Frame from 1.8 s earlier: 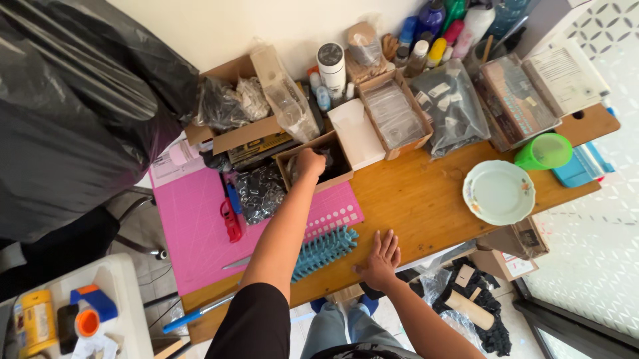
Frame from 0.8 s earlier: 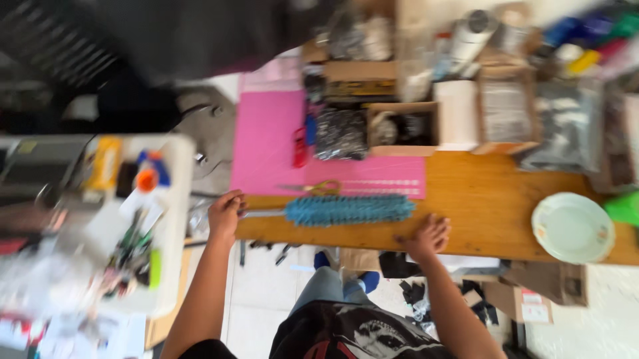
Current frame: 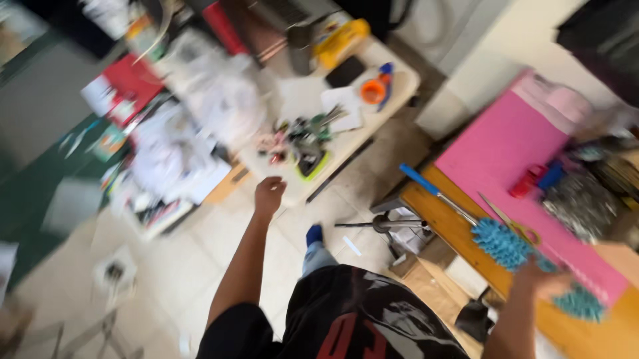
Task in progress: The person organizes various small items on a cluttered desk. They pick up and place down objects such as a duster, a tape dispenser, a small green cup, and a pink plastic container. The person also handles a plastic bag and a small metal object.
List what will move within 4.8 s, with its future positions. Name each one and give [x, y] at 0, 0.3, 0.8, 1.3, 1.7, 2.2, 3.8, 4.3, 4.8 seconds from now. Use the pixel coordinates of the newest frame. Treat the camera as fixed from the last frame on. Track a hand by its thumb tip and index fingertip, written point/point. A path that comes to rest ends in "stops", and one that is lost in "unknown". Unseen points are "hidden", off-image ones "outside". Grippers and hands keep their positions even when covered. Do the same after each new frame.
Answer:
small plastic bag of dark parts: outside outside outside outside outside [602, 240] outside outside hidden
left hand: [285, 177]/[281, 172] [308, 156]/[308, 153] [353, 176]/[352, 171] [337, 185]/[335, 179] [343, 192]/[343, 185] [349, 183]/[348, 175] unknown
right hand: [531, 246]/[569, 260] [529, 262]/[546, 269] outside [604, 248]/outside [624, 246]/outside [587, 236]/[608, 245] outside [582, 237]/[589, 245] [571, 200]/[578, 199]

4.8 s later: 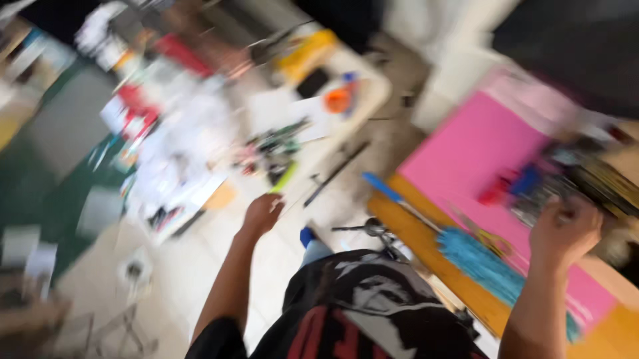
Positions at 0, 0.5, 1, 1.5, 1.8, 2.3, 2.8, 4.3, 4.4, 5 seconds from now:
pale pink lanyard strap: [245, 158] [245, 156] [242, 143] [127, 70] outside [231, 349] [313, 347] outside outside outside
left hand: [284, 203]/[281, 196] [250, 176]/[247, 162] [244, 141]/[245, 140] [131, 84]/[130, 77] [39, 194]/[32, 178] [106, 158]/[96, 143] [249, 140]/[243, 132] [219, 344]/[221, 343] [212, 352]/[208, 353] outside
right hand: [550, 207]/[557, 206] [302, 186]/[309, 177] [292, 201]/[301, 195] [265, 183]/[275, 175] [155, 205]/[156, 150] outside/[307, 356] outside outside/[241, 351] outside outside

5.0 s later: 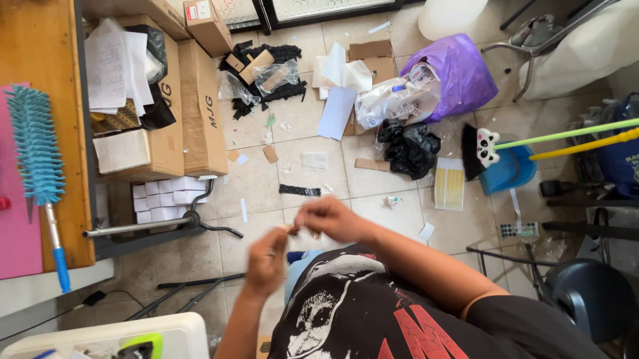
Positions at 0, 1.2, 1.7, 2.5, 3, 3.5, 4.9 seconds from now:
pale pink lanyard strap: [294, 230] [255, 243] [201, 241] [112, 236] [86, 228] [5, 191] [55, 340]
left hand: [285, 238]/[295, 232] [238, 250]/[248, 238] [178, 257]/[196, 251] [117, 261]/[129, 248] [35, 240]/[53, 224] [36, 218]/[44, 207] [58, 342]/[59, 343]
right hand: [296, 224]/[295, 226] [253, 231]/[255, 231] [197, 228]/[198, 233] [118, 207]/[120, 219] [108, 190]/[82, 185] outside/[5, 201] [61, 292]/[40, 297]

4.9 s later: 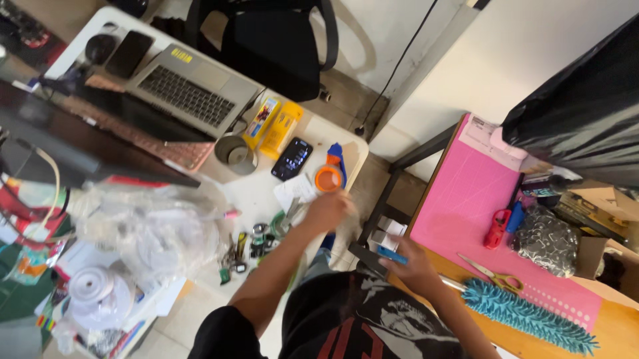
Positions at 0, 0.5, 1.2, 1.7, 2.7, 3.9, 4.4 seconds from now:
pale pink lanyard strap: [349, 211] [413, 262] [422, 286] [445, 276] [463, 294] [478, 292] [480, 298]
left hand: [346, 208]/[345, 203] [408, 258]/[415, 267] [433, 283]/[443, 279] [458, 285]/[468, 290] [464, 296]/[466, 299] [471, 289]/[474, 280] [476, 298]/[481, 289]
right hand: [383, 261]/[391, 234] [412, 277]/[430, 244] [443, 269]/[423, 272] [437, 286]/[436, 277] [469, 301]/[469, 285] [487, 300]/[483, 282] [485, 304]/[492, 289]

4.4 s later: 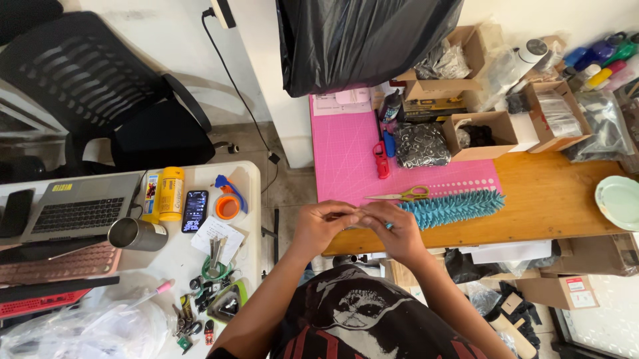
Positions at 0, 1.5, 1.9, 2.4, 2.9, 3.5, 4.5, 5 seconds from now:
pale pink lanyard strap: [359, 216] [366, 215] [369, 207] [364, 197] hidden hidden hidden [355, 108]
left hand: [355, 219]/[356, 210] [357, 214]/[359, 205] [357, 208]/[357, 201] [359, 202]/[360, 193] [358, 125]/[358, 120] [362, 124]/[360, 112] [346, 170]/[340, 159] [250, 319]/[238, 315]
right hand: [366, 219]/[364, 204] [379, 213]/[377, 204] [377, 219]/[378, 208] [366, 202]/[366, 195] [389, 205]/[397, 198] [415, 261]/[420, 256] [401, 239]/[409, 228] [312, 247]/[308, 224]

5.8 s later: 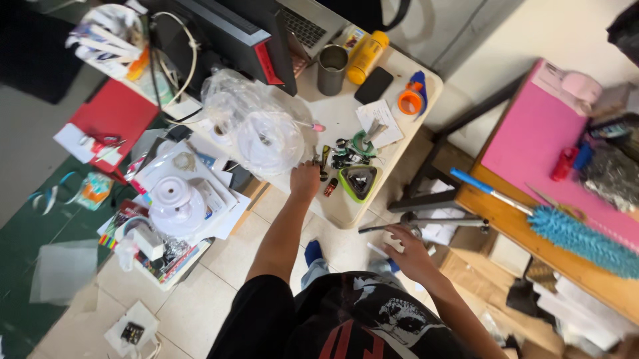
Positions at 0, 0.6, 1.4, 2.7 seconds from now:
olive strap keychain: [324, 157] [347, 219] [434, 291] [431, 241]
small black keychain with metal clasp: [323, 176] [323, 176] hidden [306, 163]
left hand: [314, 172]/[316, 169] [350, 219]/[351, 216] [320, 180]/[324, 172] [307, 150]/[308, 148]
right hand: [383, 245]/[387, 227] [369, 242]/[368, 236] [424, 285]/[421, 289] [421, 235]/[421, 241]

